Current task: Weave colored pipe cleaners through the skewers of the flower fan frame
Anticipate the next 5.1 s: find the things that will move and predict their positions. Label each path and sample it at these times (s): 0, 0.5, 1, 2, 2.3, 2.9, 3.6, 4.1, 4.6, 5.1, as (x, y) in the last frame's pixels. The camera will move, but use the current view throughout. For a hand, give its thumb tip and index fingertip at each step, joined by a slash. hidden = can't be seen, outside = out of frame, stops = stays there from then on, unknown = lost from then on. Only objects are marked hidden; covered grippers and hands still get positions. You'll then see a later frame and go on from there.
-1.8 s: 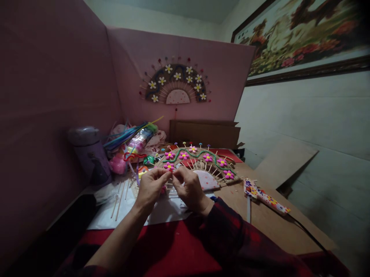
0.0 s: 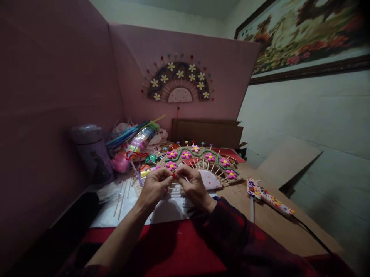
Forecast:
right hand: (177, 175)/(176, 179) (174, 178)/(175, 182) (172, 178)/(172, 184) (175, 173)/(176, 177) (173, 185)/(171, 188) (176, 175)/(176, 181) (177, 183)/(174, 185) (173, 176)/(176, 179) (172, 177)/(171, 179) (176, 178)/(174, 179)

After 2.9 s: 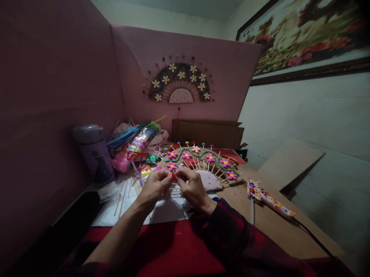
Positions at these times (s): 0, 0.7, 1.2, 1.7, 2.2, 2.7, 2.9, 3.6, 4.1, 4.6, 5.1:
left hand: (177, 173)/(170, 181) (167, 183)/(170, 185) (179, 179)/(171, 185) (173, 174)/(169, 179) (173, 176)/(172, 179) (172, 178)/(174, 177) (171, 177)/(172, 179) (171, 177)/(171, 181) (171, 174)/(172, 180) (177, 176)/(174, 180) (175, 180)/(172, 184)
right hand: (177, 176)/(176, 181) (177, 183)/(174, 185) (173, 177)/(176, 180) (173, 177)/(171, 179) (176, 178)/(174, 180) (177, 179)/(174, 180) (176, 178)/(173, 179) (174, 179)/(173, 183) (175, 176)/(176, 183) (176, 176)/(176, 182) (174, 180)/(174, 186)

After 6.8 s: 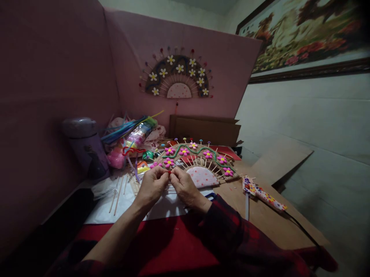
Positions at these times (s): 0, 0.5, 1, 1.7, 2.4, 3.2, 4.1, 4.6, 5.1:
right hand: (171, 174)/(173, 180) (171, 171)/(171, 179) (172, 175)/(168, 174) (173, 170)/(169, 170) (173, 172)/(168, 174) (172, 173)/(170, 177) (170, 172)/(171, 176) (172, 172)/(169, 174) (173, 170)/(170, 172)

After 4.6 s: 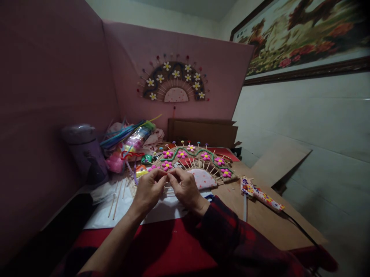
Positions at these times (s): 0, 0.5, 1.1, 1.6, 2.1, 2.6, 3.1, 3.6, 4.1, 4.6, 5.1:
right hand: (169, 175)/(167, 177) (171, 173)/(168, 175) (170, 176)/(168, 179) (171, 177)/(169, 181) (173, 175)/(174, 181) stops

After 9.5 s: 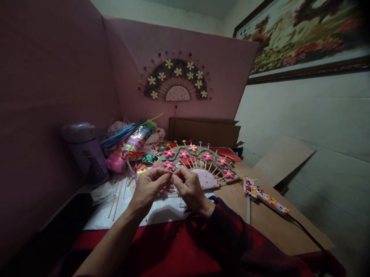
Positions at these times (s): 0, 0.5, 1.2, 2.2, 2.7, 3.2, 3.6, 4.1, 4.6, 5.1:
floral-patterned hot glue gun: (261, 195) (261, 195) (261, 195) (261, 195) (261, 195) (259, 186) (282, 173) (193, 169) (193, 177) (190, 179)
right hand: (174, 175)/(176, 182) (173, 175)/(174, 181) (173, 172)/(175, 179) (172, 179)/(168, 177) (215, 171)/(207, 168) (264, 196)/(260, 191) (266, 188)/(267, 195) (189, 179)/(193, 195) (188, 189)/(183, 186) (186, 188)/(178, 178)

